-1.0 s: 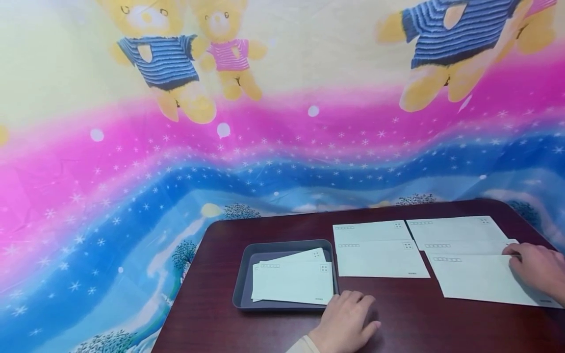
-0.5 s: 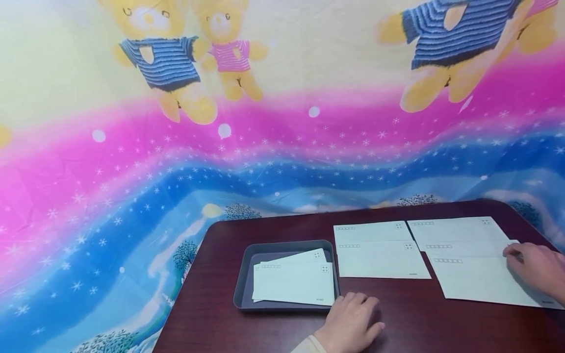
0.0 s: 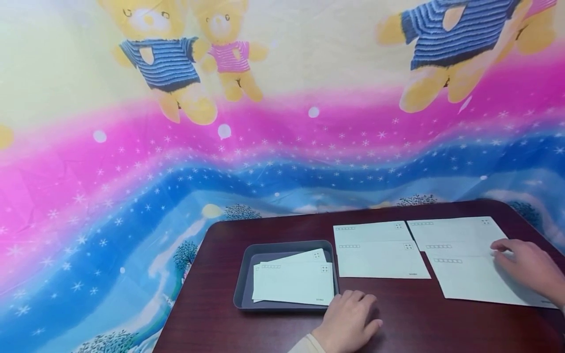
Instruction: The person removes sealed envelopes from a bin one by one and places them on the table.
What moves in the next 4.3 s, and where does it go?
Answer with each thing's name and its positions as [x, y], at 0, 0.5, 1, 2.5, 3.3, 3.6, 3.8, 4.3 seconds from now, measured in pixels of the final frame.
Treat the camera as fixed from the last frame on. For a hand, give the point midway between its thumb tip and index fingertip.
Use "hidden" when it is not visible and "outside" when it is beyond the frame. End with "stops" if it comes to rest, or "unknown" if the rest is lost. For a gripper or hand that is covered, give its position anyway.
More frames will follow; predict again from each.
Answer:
left hand: [382, 312] [379, 307] [372, 298] [346, 291] [332, 287] [325, 285] [322, 287] [313, 287]
right hand: [500, 253] [471, 253] [451, 256] [416, 277] [397, 282] [390, 286] [387, 289] [370, 295]

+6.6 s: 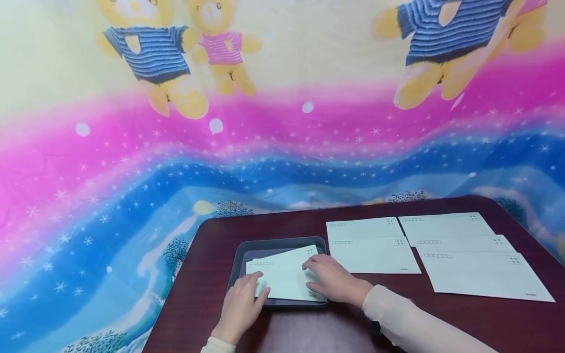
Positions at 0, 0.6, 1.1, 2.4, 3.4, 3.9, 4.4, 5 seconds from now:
white paper envelope: [289, 278] [289, 278] [289, 278] [286, 274] [284, 260] [289, 257] [295, 257] [301, 258]
left hand: [268, 283] [267, 282] [265, 282] [263, 281] [261, 275] [260, 272] [261, 272] [265, 274]
right hand: [308, 278] [303, 278] [303, 276] [297, 258] [297, 245] [301, 242] [307, 239] [313, 241]

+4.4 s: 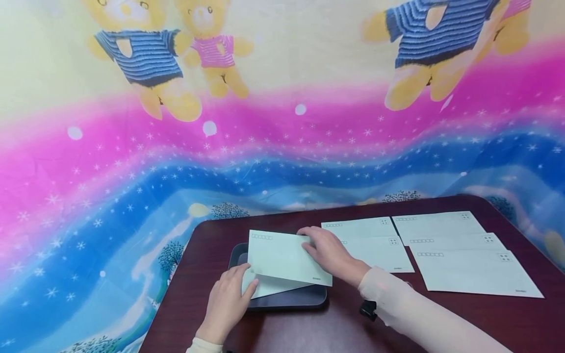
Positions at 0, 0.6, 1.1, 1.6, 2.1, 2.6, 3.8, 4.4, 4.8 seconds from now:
white paper envelope: [289, 258] [295, 259] [304, 260] [310, 260] [318, 262] [325, 264] [342, 266] [354, 267] [363, 267]
left hand: [256, 274] [260, 276] [263, 278] [266, 280] [270, 281] [274, 283] [283, 288] [291, 289] [297, 290]
right hand: [302, 240] [307, 241] [315, 243] [323, 243] [330, 243] [338, 246] [357, 248] [369, 247] [378, 247]

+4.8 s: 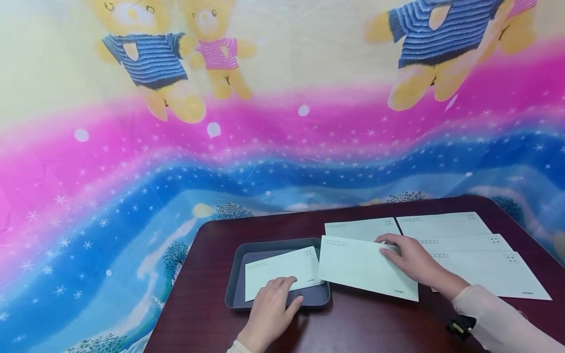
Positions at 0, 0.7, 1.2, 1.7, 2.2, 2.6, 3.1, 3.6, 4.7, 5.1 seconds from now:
white paper envelope: [367, 267] [381, 266] [384, 271] [381, 274] stops
left hand: [302, 289] [308, 291] [311, 292] [318, 292] [322, 292] [326, 291] [332, 291] [339, 292] [336, 287] [332, 285]
right hand: [383, 247] [396, 245] [395, 251] [391, 254] [388, 255] [387, 255] [385, 257] [384, 258] [373, 256] [365, 258]

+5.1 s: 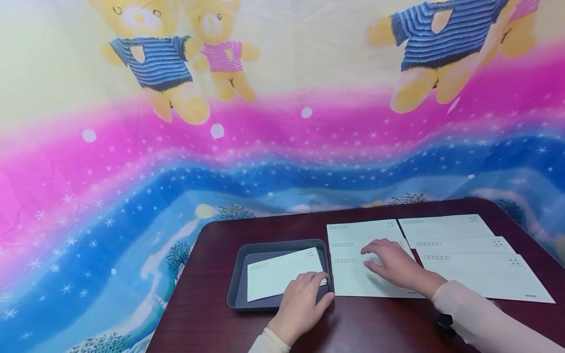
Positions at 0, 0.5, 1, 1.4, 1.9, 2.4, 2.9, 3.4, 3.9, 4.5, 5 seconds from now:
left hand: [334, 286] [326, 286] [318, 287] [312, 287] [303, 286] [295, 285] [289, 283] [283, 279] [280, 277] stops
right hand: [367, 260] [357, 265] [348, 269] [342, 271] [336, 272] [326, 271] [318, 273] [314, 271] [308, 272] stops

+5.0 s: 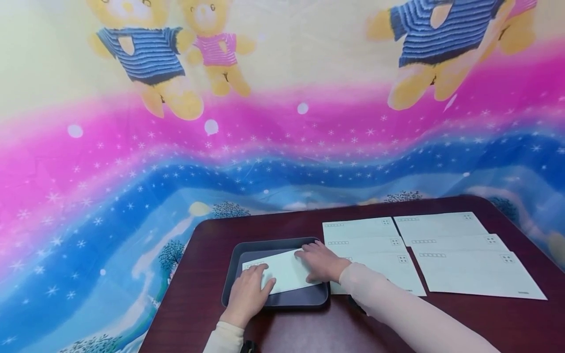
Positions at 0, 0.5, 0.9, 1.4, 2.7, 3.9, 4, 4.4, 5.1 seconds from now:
white paper envelope: [281, 272] [281, 272] [282, 272] [284, 273] [281, 267] [284, 259] [285, 258] [291, 258] [304, 259]
right hand: [303, 269] [302, 272] [301, 270] [302, 262] [297, 249] [302, 241] [302, 242] [309, 242] [324, 244]

